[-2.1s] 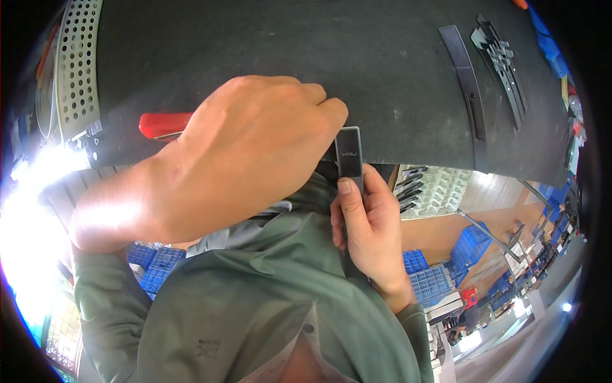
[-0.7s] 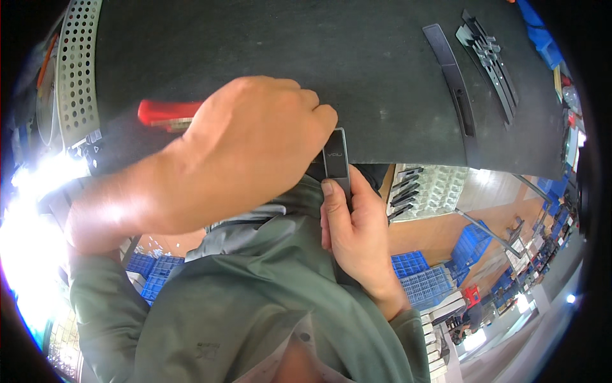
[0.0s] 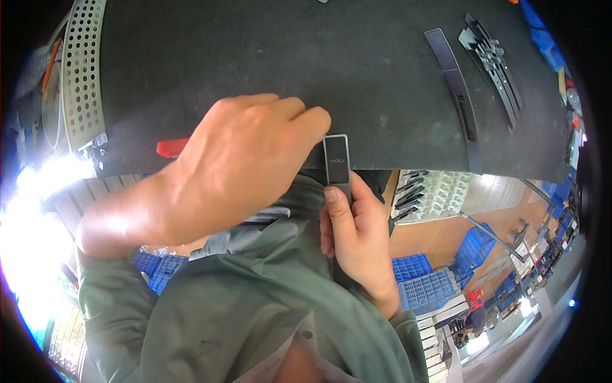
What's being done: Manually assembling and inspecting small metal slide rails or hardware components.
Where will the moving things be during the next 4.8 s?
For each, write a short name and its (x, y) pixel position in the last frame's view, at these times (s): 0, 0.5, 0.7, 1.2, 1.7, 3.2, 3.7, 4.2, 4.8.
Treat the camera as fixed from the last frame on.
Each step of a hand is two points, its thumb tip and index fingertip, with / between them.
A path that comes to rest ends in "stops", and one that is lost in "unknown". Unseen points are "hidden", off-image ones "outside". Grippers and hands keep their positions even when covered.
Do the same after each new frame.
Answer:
red utility knife: (178, 147) (303, 157) (290, 148) (224, 169) (251, 186) (310, 189) (310, 182) (307, 181) (305, 180)
gray metal recessed handle: (338, 182) (348, 186) (363, 199) (335, 172) (337, 176) (334, 184) (334, 183) (333, 180) (334, 175)
small black logo plate: (337, 159) (347, 161) (373, 147) (338, 111) (342, 136) (344, 142) (341, 140) stops
left hand: (300, 143)/(304, 135) (296, 173)/(308, 140) (285, 156)/(299, 152) (243, 141)/(259, 104) (279, 167)/(297, 119) (296, 202)/(324, 173) (295, 193)/(321, 167) (295, 193)/(321, 168) (290, 191)/(314, 166)
right hand: (329, 188)/(324, 198) (345, 189)/(327, 181) (374, 180)/(349, 155) (344, 138)/(312, 134) (360, 165)/(319, 165) (341, 182)/(318, 176) (340, 179)/(318, 176) (335, 182)/(316, 178) (331, 180)/(313, 177)

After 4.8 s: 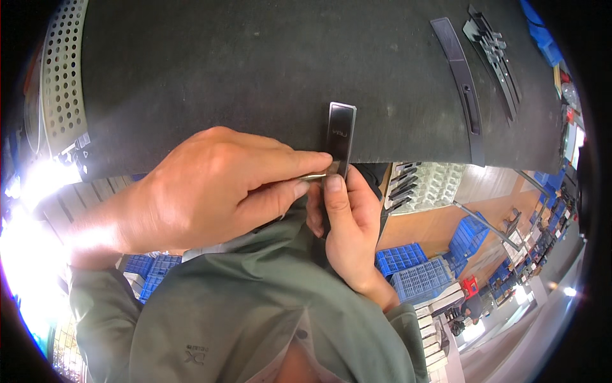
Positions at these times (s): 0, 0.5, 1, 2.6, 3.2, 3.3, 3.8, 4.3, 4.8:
red utility knife: (308, 177) (308, 171) (313, 168) (335, 171) (335, 171) (335, 171) (334, 171) (337, 172) (245, 90)
gray metal recessed handle: (337, 170) (337, 166) (339, 166) (342, 159) (341, 159) (341, 159) stops
left hand: (292, 190)/(317, 161) (294, 188)/(313, 158) (290, 182)/(306, 164) (302, 203)/(318, 166) (302, 200)/(319, 168) (303, 199)/(320, 168) (301, 200)/(319, 168) (305, 200)/(323, 170) (236, 137)/(239, 93)
right hand: (334, 175)/(314, 172) (323, 179)/(315, 180) (324, 177)/(315, 183) (331, 176)/(321, 187) (330, 176)/(319, 181) (330, 176)/(319, 181) (331, 174)/(318, 180) (340, 167)/(321, 183) (338, 165)/(320, 192)

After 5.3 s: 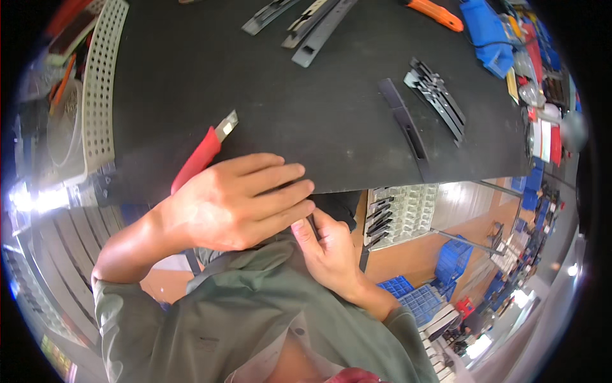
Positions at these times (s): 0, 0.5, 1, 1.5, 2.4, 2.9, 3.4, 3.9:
gray metal recessed handle: (312, 220) (281, 206) (273, 144) (255, 66) (267, 82) stops
small black logo plate: (275, 162) (212, 147) (142, 131) (163, 138) (279, 168) (285, 170) (304, 201) (300, 190)
left hand: (278, 216)/(304, 199) (269, 195)/(287, 176) (120, 123)/(135, 97) (143, 131)/(164, 123) (239, 162)/(256, 148) (261, 167)/(263, 152) (283, 220)/(285, 201) (288, 211)/(285, 190)
right hand: (292, 217)/(301, 232) (296, 196)/(285, 239) (263, 157)/(272, 166) (268, 96)/(282, 76) (289, 177)/(278, 187) (324, 164)/(296, 183) (310, 211)/(316, 216) (422, 140)/(428, 138)

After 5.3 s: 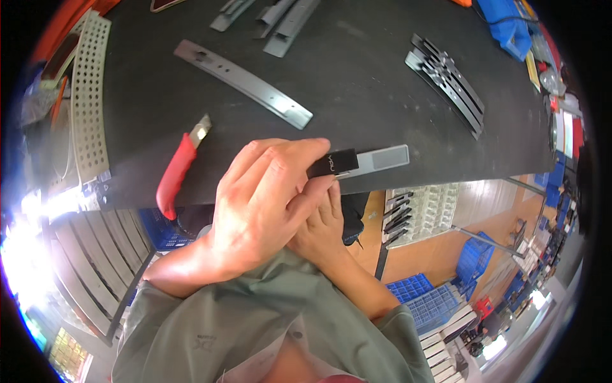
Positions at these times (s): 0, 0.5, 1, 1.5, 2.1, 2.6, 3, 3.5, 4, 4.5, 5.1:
gray metal recessed handle: (244, 82) (244, 82) (244, 82) (244, 82) (244, 82) (244, 82) (235, 79) (259, 81) (278, 106) (282, 130) (224, 179)
small black logo plate: (334, 163) (381, 157) (370, 159) (383, 151) (417, 170) hidden hidden hidden hidden hidden hidden
dark gray metal recessed handle: (335, 173) (307, 172) (331, 167) (343, 163) (376, 187) (500, 117) (504, 126) stops
left hand: (315, 176)/(318, 151) (361, 174)/(374, 156) (357, 192)/(377, 155) (300, 192)/(317, 158) (321, 237)/(336, 194) (274, 207)/(280, 187) (296, 242)/(306, 229) (279, 228)/(289, 218) (268, 210)/(278, 197) (304, 212)/(285, 206) (258, 246)/(242, 208)
right hand: (279, 209)/(288, 182) (263, 215)/(259, 195) (270, 215)/(268, 192) (369, 191)/(404, 167) (363, 212)/(369, 176) (507, 97)/(513, 100) (268, 94)/(267, 81) (312, 82)/(259, 90) (335, 126)/(279, 120) (320, 165)/(299, 132) (276, 215)/(261, 160)

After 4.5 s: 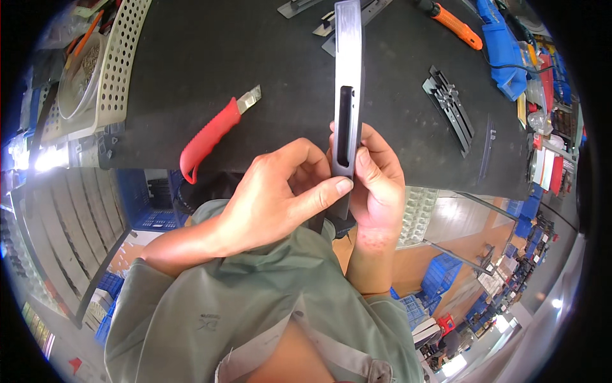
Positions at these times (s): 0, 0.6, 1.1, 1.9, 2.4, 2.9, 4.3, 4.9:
red utility knife: (215, 132) (215, 132) (215, 132) (215, 132) (215, 132) (221, 120) (198, 72) (198, 72)
gray metal recessed handle: (346, 113) (315, 135) (170, 218) hidden hidden hidden hidden hidden
gray metal recessed handle: hidden hidden hidden hidden hidden (449, 107) (334, 132) (333, 150)
left hand: (345, 185)/(320, 181) (297, 214)/(286, 177) (181, 220)/(191, 219) (211, 155)/(212, 152) (175, 208)/(176, 205) (218, 136)/(209, 105) (297, 125)/(289, 75) (297, 88)/(293, 81)
right hand: (363, 148)/(344, 120) (331, 181)/(316, 135) (201, 158)/(188, 128) (249, 217)/(238, 197) (385, 139)/(382, 124) (439, 129)/(450, 118) (333, 150)/(344, 142) (374, 175)/(365, 151)

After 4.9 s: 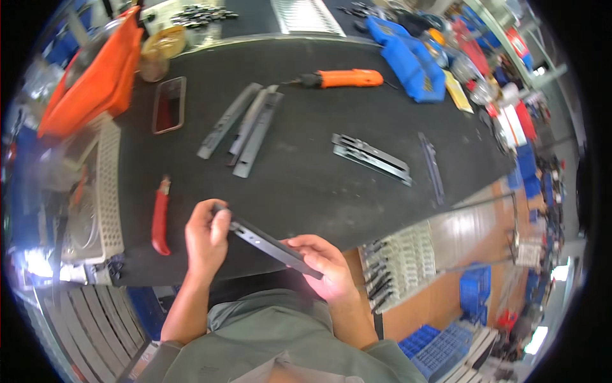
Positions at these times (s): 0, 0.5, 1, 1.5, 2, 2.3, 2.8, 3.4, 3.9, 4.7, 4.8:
gray metal recessed handle: (271, 246) (272, 238) (268, 244) (231, 243) (246, 251) (267, 241) (243, 232) (169, 174) (116, 191) stops
thin metal slide bar: hidden hidden hidden hidden hidden hidden (346, 229) (350, 210) (335, 195) (339, 188) (341, 183)
gray metal recessed handle: (228, 120) (228, 120) (228, 120) (228, 120) (228, 120) (228, 120) (228, 120) (228, 120) (224, 113) (225, 223) (226, 239)
left hand: (223, 211)/(222, 205) (249, 230)/(224, 210) (233, 223)/(222, 212) (266, 248)/(263, 219) (282, 258)/(282, 233) (260, 257)/(261, 231) (238, 245)/(236, 225) (167, 199)/(167, 185) (219, 157)/(210, 148) (222, 237)/(223, 201) (279, 259)/(289, 229)
right hand: (304, 254)/(290, 239) (313, 245)/(291, 237) (313, 250)/(289, 238) (288, 249)/(281, 227) (293, 249)/(290, 235) (319, 247)/(319, 230) (371, 236)/(371, 222) (382, 220)/(377, 206) (363, 206)/(362, 193) (368, 202)/(365, 189) (370, 200)/(367, 188)

